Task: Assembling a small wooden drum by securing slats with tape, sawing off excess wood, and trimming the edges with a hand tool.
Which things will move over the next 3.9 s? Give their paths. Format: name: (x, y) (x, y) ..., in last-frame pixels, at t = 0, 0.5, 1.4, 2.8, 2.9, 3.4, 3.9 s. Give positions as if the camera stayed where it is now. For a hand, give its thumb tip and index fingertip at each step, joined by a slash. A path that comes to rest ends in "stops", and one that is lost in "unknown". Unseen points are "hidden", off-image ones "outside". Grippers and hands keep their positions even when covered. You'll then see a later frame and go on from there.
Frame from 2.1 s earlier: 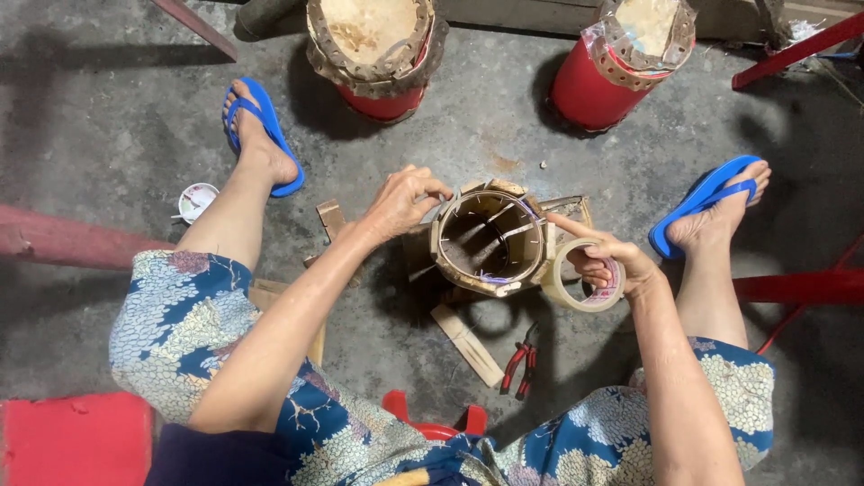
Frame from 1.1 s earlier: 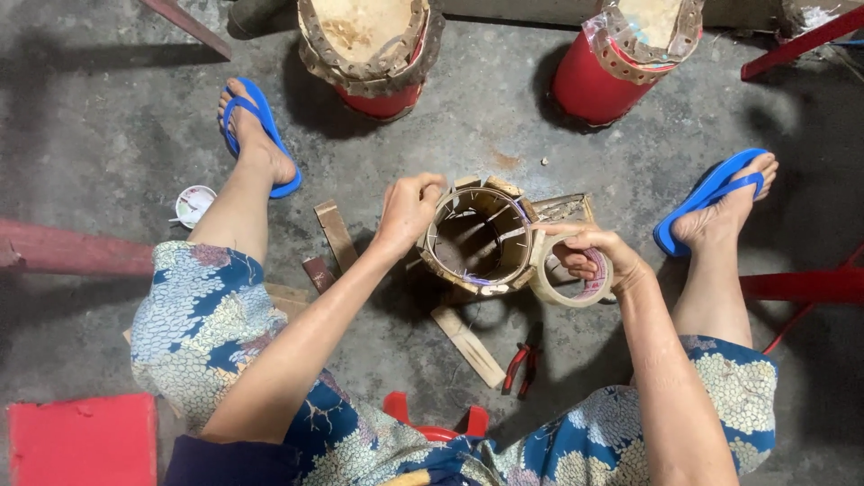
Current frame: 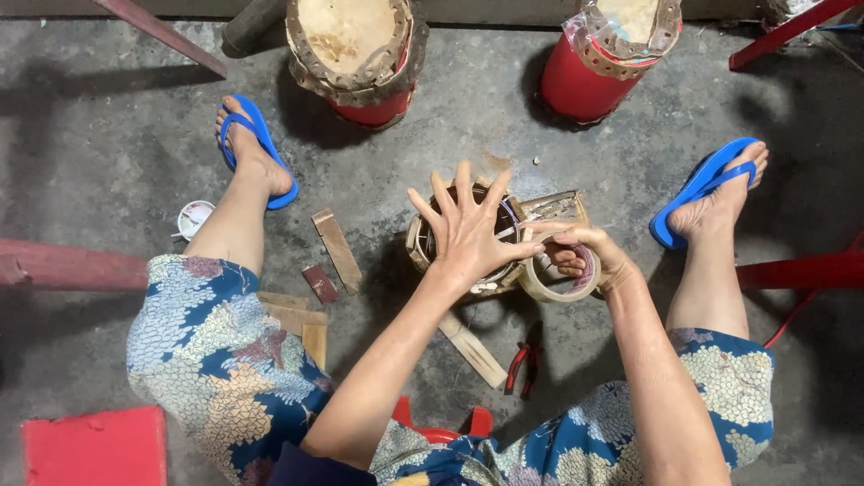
roll of clear packing tape: (560, 269) (558, 273) (627, 239) (506, 152) (526, 153) (518, 154) (527, 145)
left hand: (546, 248)/(505, 174) (536, 251)/(507, 186) (533, 254)/(508, 196) (531, 251)/(509, 197) (530, 251)/(508, 197) stops
right hand: (561, 235)/(527, 223) (569, 241)/(543, 234) (666, 233)/(655, 254) (535, 127)/(526, 134) (558, 133)/(550, 128) (543, 127)/(545, 127) (553, 125)/(556, 124)

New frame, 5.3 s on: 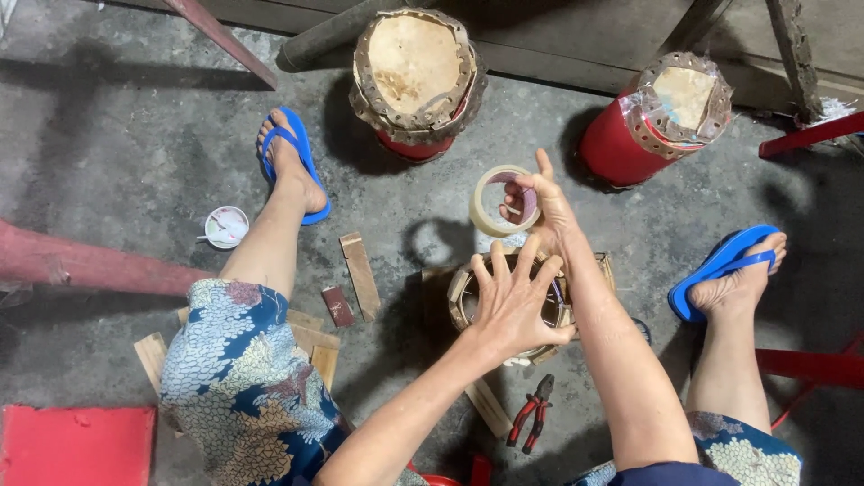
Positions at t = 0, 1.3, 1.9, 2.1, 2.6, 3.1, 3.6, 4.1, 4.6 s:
roll of clear packing tape: (505, 201) (484, 208) (486, 206) (491, 205) (442, 211) (403, 256) (409, 299) (430, 313) (430, 317)
left hand: (569, 328)/(556, 261) (504, 262)/(493, 243) (464, 240)/(487, 231) (472, 242)/(490, 234) (422, 238)/(422, 236) (392, 293)/(380, 274) (389, 332)/(383, 318) (413, 346)/(409, 331) (455, 357)/(448, 344)
right hand: (520, 179)/(544, 150) (513, 201)/(548, 150) (522, 259)/(526, 243) (521, 257)/(526, 243) (519, 253)/(529, 241) (520, 250)/(529, 236) (522, 248)/(530, 233) stops

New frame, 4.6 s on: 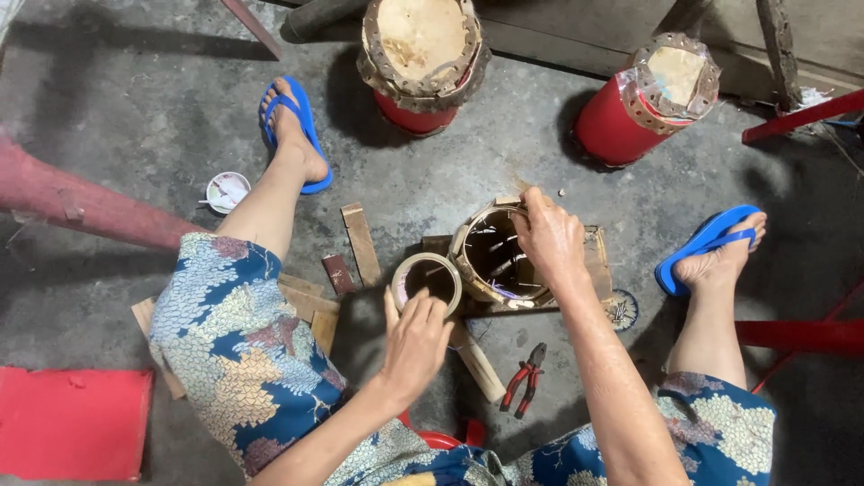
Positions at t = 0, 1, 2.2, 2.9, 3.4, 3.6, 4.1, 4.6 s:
roll of clear packing tape: (427, 286) (504, 356) (511, 344) (507, 344) (506, 344) (507, 346) (551, 349) (587, 313)
left hand: (450, 324)/(443, 311) (504, 389)/(510, 389) (509, 383)/(524, 369) (504, 381)/(517, 373) (521, 393)/(527, 375) (523, 302)/(522, 278) (528, 285)/(500, 289) (543, 322)/(505, 295)
right hand: (516, 218)/(526, 204) (523, 212)/(532, 203) (554, 352)/(553, 361) (570, 343)/(566, 344) (516, 345)/(527, 304) (521, 339)/(517, 326) (567, 346)/(573, 347) (611, 315)/(612, 320)

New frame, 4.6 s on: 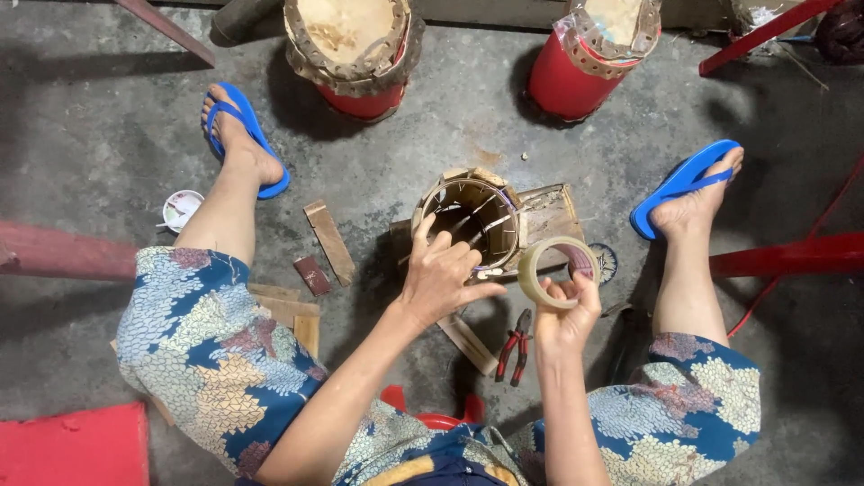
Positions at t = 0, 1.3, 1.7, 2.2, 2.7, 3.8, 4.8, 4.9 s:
roll of clear packing tape: (558, 273) (582, 230) (548, 195) (547, 208) (544, 221) (561, 214) stops
left hand: (508, 288)/(470, 267) (516, 287)/(500, 280) (508, 275)/(490, 266) (506, 280)/(491, 260) (518, 265)/(507, 236) (546, 237)/(554, 218) stops
right hand: (580, 271)/(584, 277) (598, 230)/(598, 236) (572, 183)/(569, 203) (574, 203)/(549, 212) (564, 225)/(538, 234) (616, 297)/(631, 289) (523, 309)/(548, 306) (505, 335)/(536, 328)

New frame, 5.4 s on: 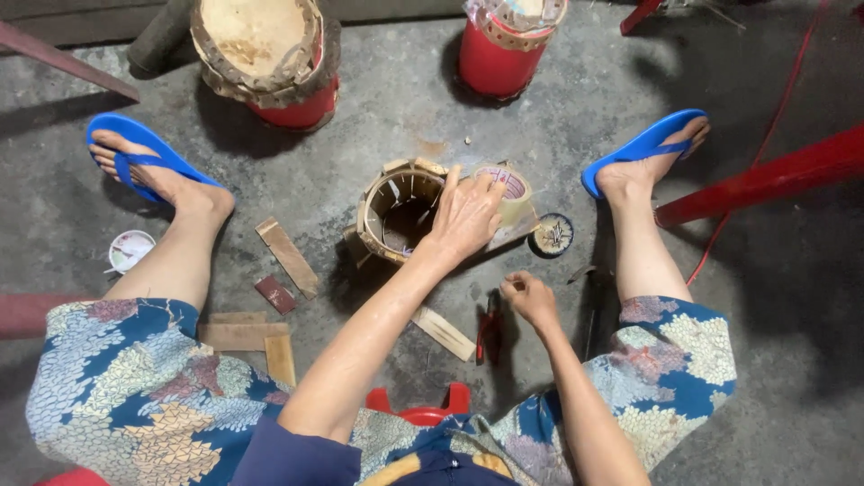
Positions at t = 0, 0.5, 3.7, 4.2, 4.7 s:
roll of clear packing tape: (501, 194) (494, 211) hidden (483, 209) (488, 201)
large black-handled scissors: hidden hidden (361, 140) (571, 298) (508, 342)
left hand: (495, 216)/(495, 194) (488, 217)/(488, 206) (446, 227)/(446, 221) (472, 213)/(469, 211) (476, 205)/(466, 201)
right hand: (504, 287)/(510, 281) (515, 251)/(515, 235) (392, 224)/(409, 164) (605, 356)/(585, 331) (535, 381)/(507, 361)

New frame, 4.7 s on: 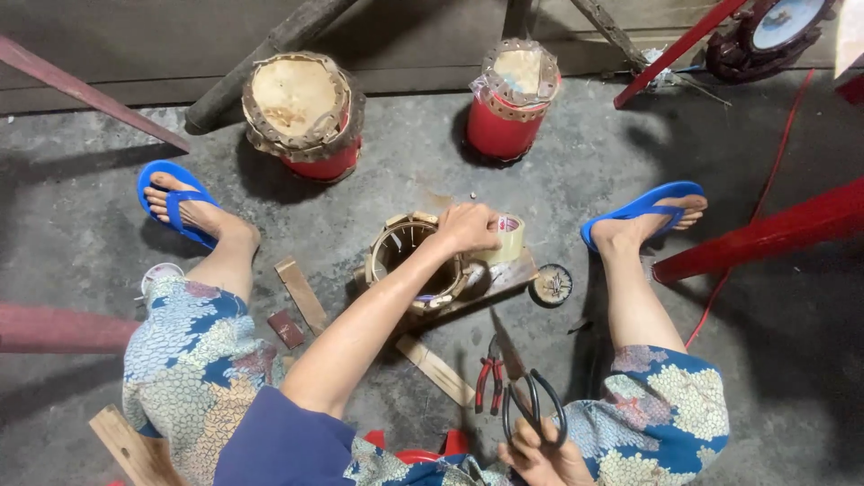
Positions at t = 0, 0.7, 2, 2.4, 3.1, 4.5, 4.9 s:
large black-handled scissors: (520, 378) (510, 352) (496, 322) (491, 322) (494, 322) (491, 362) (490, 368)
left hand: (489, 243)/(480, 239) (497, 240)/(491, 236) (495, 244)/(483, 238) (494, 243)/(483, 237) (495, 240)/(485, 235) (504, 234)/(478, 234) (503, 238)/(488, 235)
right hand: (547, 420)/(519, 399) (619, 166)/(691, 202) (503, 336)/(498, 338) (493, 338)/(489, 338) (501, 332)/(502, 348) (498, 395)/(514, 378) (513, 262)/(531, 223)

